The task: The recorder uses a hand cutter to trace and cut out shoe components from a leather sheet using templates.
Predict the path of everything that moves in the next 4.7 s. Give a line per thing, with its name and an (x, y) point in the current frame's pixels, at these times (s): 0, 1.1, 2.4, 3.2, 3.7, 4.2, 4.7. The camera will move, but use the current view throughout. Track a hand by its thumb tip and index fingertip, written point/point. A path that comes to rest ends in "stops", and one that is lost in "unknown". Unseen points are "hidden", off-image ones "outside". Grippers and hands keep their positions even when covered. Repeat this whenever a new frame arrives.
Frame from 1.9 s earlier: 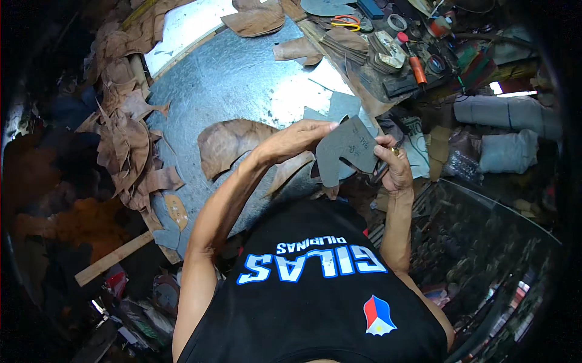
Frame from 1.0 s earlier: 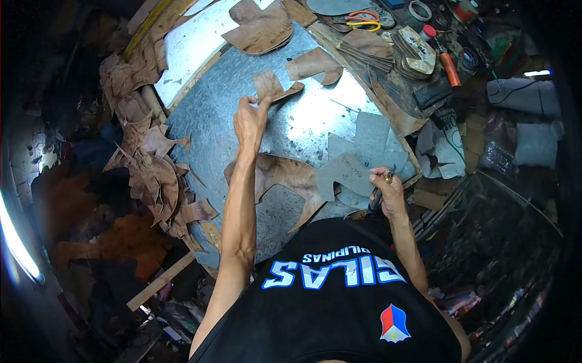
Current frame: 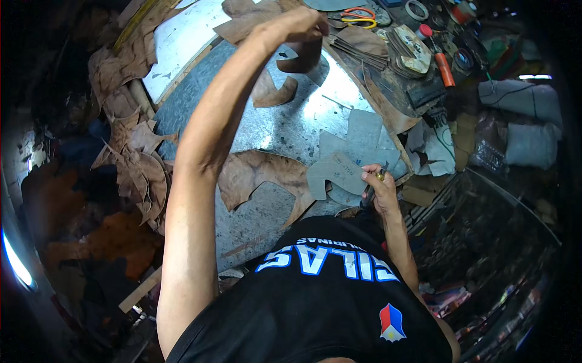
grey L-shaped template: (335, 172) (355, 146) (332, 229) (272, 211) (278, 205) stops
hand cutter with brass collar: (375, 183) (380, 193) (358, 211) (305, 212) (314, 209) stops
large brown leather sheet: (266, 171) (241, 188) (250, 188) (237, 172) stops
L-shaped brown leather piece: (304, 54) (292, 69) (292, 69) (292, 69) hidden hidden hidden
left hand: (318, 35)/(327, 32) (227, 164)/(218, 150) (242, 190)/(246, 189) (266, 219)/(254, 195) (273, 217)/(261, 195) (266, 212)/(254, 194) (267, 213)/(256, 195)
right hand: (364, 173)/(362, 171) (378, 171)/(380, 162) (342, 204)/(341, 197) (299, 211)/(293, 199) (306, 209)/(305, 193) stops

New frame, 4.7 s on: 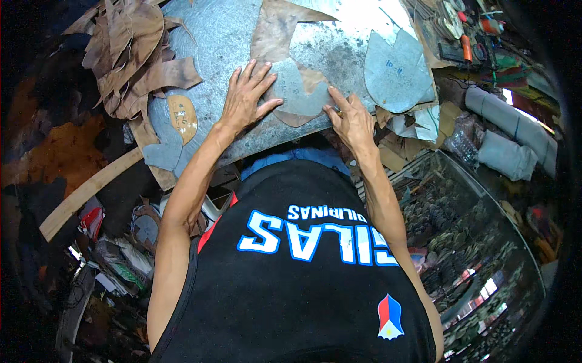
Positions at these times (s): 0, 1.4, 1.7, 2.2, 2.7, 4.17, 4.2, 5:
grey L-shaped template: (295, 93) (296, 94) (295, 93) (309, 102) (322, 91) (302, 96) (303, 95) (299, 88)
hand cutter with brass collar: (337, 111) (340, 110) (327, 117) (304, 131) (285, 79) hidden hidden (289, 111)
left hand: (279, 102)/(273, 76) (279, 105)/(273, 76) (280, 106)/(274, 78) (309, 99)/(292, 87) (338, 98)/(316, 78) (285, 100)/(282, 89) (284, 99)/(282, 89) (282, 100)/(289, 82)
right hand: (328, 109)/(333, 90) (335, 109)/(333, 90) (335, 106)/(335, 91) (307, 141)/(305, 119) (284, 88)/(288, 77) (309, 139)/(306, 125) (311, 132)/(307, 119) (305, 118)/(296, 110)

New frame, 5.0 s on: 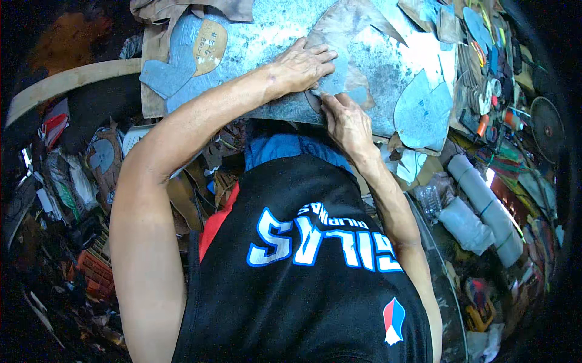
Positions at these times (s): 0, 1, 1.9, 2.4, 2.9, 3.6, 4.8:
grey L-shaped template: (335, 80) (332, 87) (342, 86) (343, 89) (345, 88) (344, 86) (336, 78)
hand cutter with brass collar: (317, 95) (348, 116) (356, 111) (357, 109) (370, 100) (332, 49) (352, 74)
left hand: (313, 82)/(328, 70) (310, 82)/(325, 70) (340, 102)/(329, 69) (339, 102)/(329, 71) (339, 104)/(330, 73) (337, 102)/(331, 76) (329, 99)/(337, 67)
right hand: (328, 109)/(324, 98) (355, 124)/(350, 116) (367, 117)/(354, 109) (369, 111)/(358, 106) (375, 99)/(364, 93) (343, 53)/(340, 46) (351, 75)/(353, 65)

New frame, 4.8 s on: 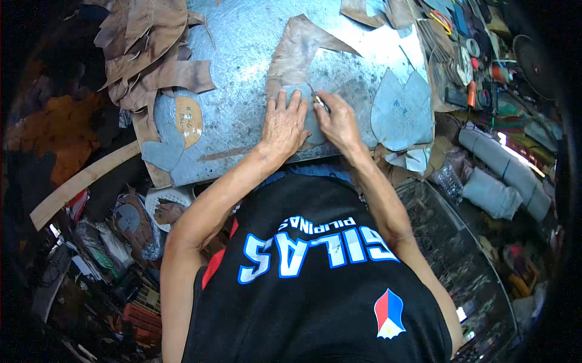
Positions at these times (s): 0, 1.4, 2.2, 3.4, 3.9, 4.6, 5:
grey L-shaped template: (306, 111) (310, 113) (312, 115) (296, 98) stops
hand cutter with brass collar: (319, 102) (318, 127) (327, 131) (342, 115) (338, 118) (337, 122) (339, 133)
left hand: (306, 132)/(304, 100) (307, 130)/(304, 99) (307, 129)/(307, 98) (306, 128)/(325, 114) stops
right hand: (318, 104)/(318, 93) (322, 132)/(323, 125) (330, 134)/(328, 127) (347, 123)/(345, 109) (343, 128)/(341, 117) (345, 132)/(343, 121) (342, 141)/(343, 130)

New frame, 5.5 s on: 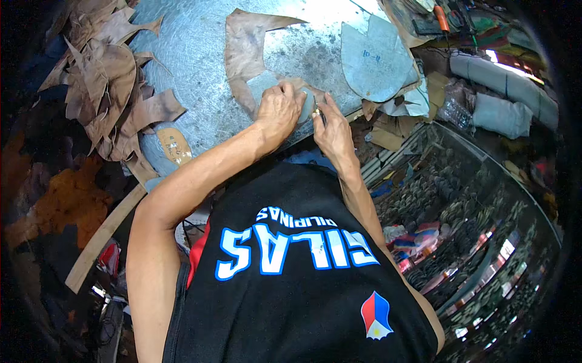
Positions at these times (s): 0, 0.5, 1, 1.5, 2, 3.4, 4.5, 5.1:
grey L-shaped template: (265, 87) (265, 86) (273, 85) (269, 80) (275, 89) outside stops
hand cutter with brass collar: (317, 113) (308, 134) (328, 93) (326, 125) (320, 93) (328, 13) (415, 28) (412, 58)
L-shaped brown leather piece: hidden hidden hidden hidden (297, 110) outside stops
thin leather offcut strip: hidden (316, 95) (303, 83) (304, 141) hidden hidden hidden hidden
left hand: (289, 103)/(300, 91) (290, 104)/(302, 90) (290, 113)/(302, 96) (292, 109)/(297, 94) (280, 122)/(264, 90) (321, 131)/(303, 103) (291, 184)/(287, 187) (240, 144)/(227, 142)
right hand: (317, 115)/(320, 104) (309, 134)/(315, 124) (324, 92)/(329, 85) (306, 136)/(308, 132) (313, 97)/(323, 86) (315, 12)/(312, 12) (408, 27)/(408, 26) (402, 65)/(409, 49)

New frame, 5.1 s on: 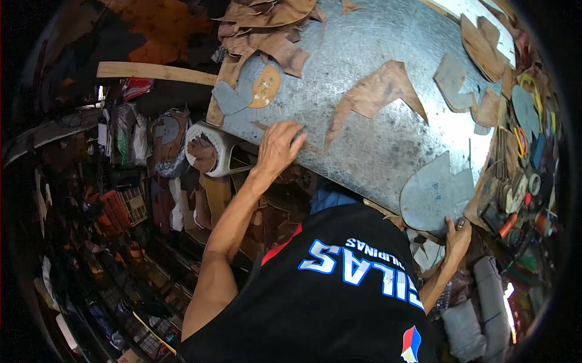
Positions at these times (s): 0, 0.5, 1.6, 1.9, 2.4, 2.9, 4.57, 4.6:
hand cutter with brass collar: (460, 223) (483, 242) (470, 217) (460, 212) (488, 127) (481, 118) (523, 170) (525, 178)
large brown leather sheet: (375, 91) (375, 91) (375, 91) (386, 85) (384, 85) (386, 85) (379, 115) (383, 116)
large rounded grey template: (435, 194) (435, 194) (444, 166) stops
small grey template: (482, 130) (482, 130) (482, 130) (482, 130) (482, 130) (480, 114) (515, 139) (520, 145)
left hand: (303, 137)/(298, 126) (319, 121)/(306, 96) (401, 217)/(406, 211) (371, 111)/(368, 86) (369, 113)/(367, 90) (373, 115)/(370, 92) (359, 130)/(356, 103) (360, 131)/(358, 103)
right hand: (449, 219)/(466, 216) (474, 234)/(473, 236) (465, 203)/(466, 201) (457, 199)/(456, 196) (481, 124)/(489, 126) (467, 115)/(487, 111) (517, 161)/(524, 163) (521, 167)/(528, 168)

